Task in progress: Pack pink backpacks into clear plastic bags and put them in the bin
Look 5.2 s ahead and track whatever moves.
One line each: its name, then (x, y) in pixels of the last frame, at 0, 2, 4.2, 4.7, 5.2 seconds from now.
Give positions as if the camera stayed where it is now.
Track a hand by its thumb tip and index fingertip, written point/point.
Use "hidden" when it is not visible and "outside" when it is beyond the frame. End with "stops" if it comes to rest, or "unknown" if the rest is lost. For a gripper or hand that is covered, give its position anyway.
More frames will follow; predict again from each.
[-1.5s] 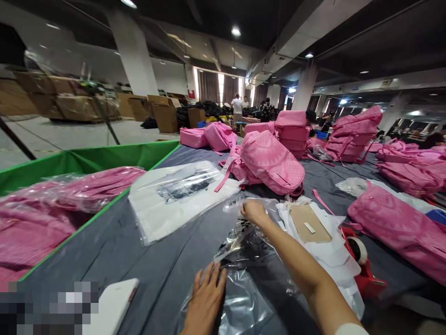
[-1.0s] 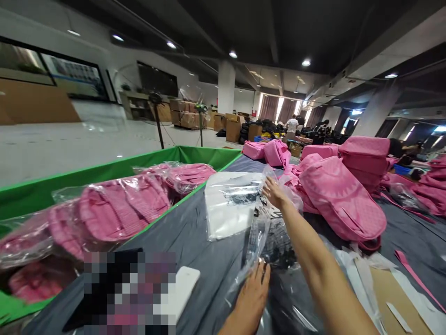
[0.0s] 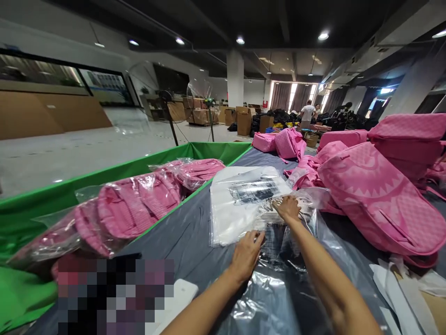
pink patterned backpack: (376, 200) (376, 200) hidden outside outside
clear plastic bag: (286, 261) (289, 283) hidden (440, 310) (440, 310)
left hand: (254, 246)/(265, 230) (254, 233)/(261, 221) unknown
right hand: (274, 203)/(282, 200) (310, 243)/(300, 237) unknown

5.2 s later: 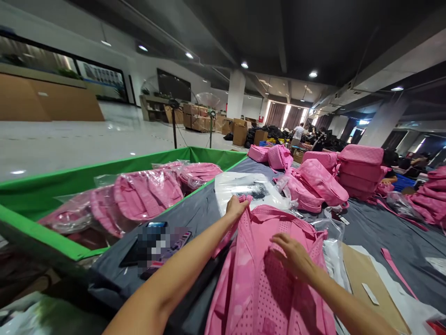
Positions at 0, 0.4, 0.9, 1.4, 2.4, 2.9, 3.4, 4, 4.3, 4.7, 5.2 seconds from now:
pink patterned backpack: (273, 277) (271, 262) (269, 261) (278, 280) (277, 269) (276, 270) (274, 267) (271, 277) (269, 316) (268, 308) (268, 284)
left hand: (248, 203)/(244, 203) (240, 204)/(235, 208) (239, 203)/(234, 205) (270, 208)/(268, 206) (292, 263)/(296, 265) (308, 318)/(307, 316) (274, 279)/(270, 283) (266, 226)/(269, 216) (259, 244)/(263, 238) (272, 232)/(269, 226) (284, 253)/(278, 233)
right hand: (272, 250)/(266, 246) (270, 204)/(266, 199) (260, 205)/(258, 209) unknown

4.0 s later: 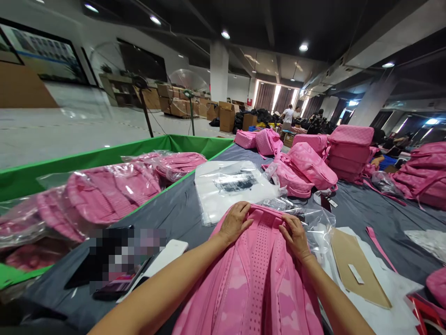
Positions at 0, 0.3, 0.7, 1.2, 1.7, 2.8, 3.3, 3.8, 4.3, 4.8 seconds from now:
pink patterned backpack: (256, 277) (254, 318) (255, 302) (254, 281) (255, 275) (252, 299) (250, 282) outside (246, 311) (244, 297)
clear plastic bag: (312, 221) (312, 221) (312, 221) (312, 221) (312, 221) (312, 221) (312, 221) (312, 221) (312, 221) (348, 195)
left hand: (251, 220)/(255, 208) (244, 240)/(249, 232) (259, 224)/(256, 218) (272, 246)/(266, 224) (270, 240)/(267, 224) (261, 294)/(266, 285) (259, 284)/(267, 263) outside/(260, 303) (264, 285)/(261, 252) (264, 284)/(262, 252)
right hand: (281, 225)/(279, 216) (282, 247)/(277, 237) (276, 228)/(279, 219) (278, 215)/(279, 210) (282, 213)/(280, 208) (260, 277)/(254, 270) outside (253, 295)/(246, 283) (301, 266)/(299, 252) unknown

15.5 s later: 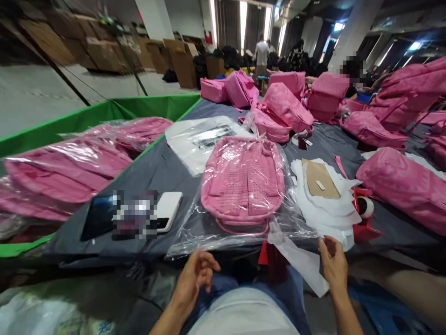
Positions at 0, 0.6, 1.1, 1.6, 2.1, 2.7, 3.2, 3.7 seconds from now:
clear plastic bag: (242, 200) (243, 203) (243, 203) (243, 203) (243, 203) (251, 197) (252, 201) (252, 205)
white tissue paper strip: (298, 259) (285, 253) (280, 258) (279, 273) (290, 283) (302, 204) hidden hidden
left hand: (205, 251)/(209, 263) (279, 250)/(280, 251) (273, 266)/(283, 266) (276, 268)/(286, 267) (286, 274)/(293, 270) (285, 214)/(301, 205) unknown
right hand: (322, 243)/(323, 241) (288, 282)/(280, 281) (277, 284)/(275, 276) (289, 260)/(285, 266) (306, 288)/(303, 281) (323, 193)/(315, 192) unknown

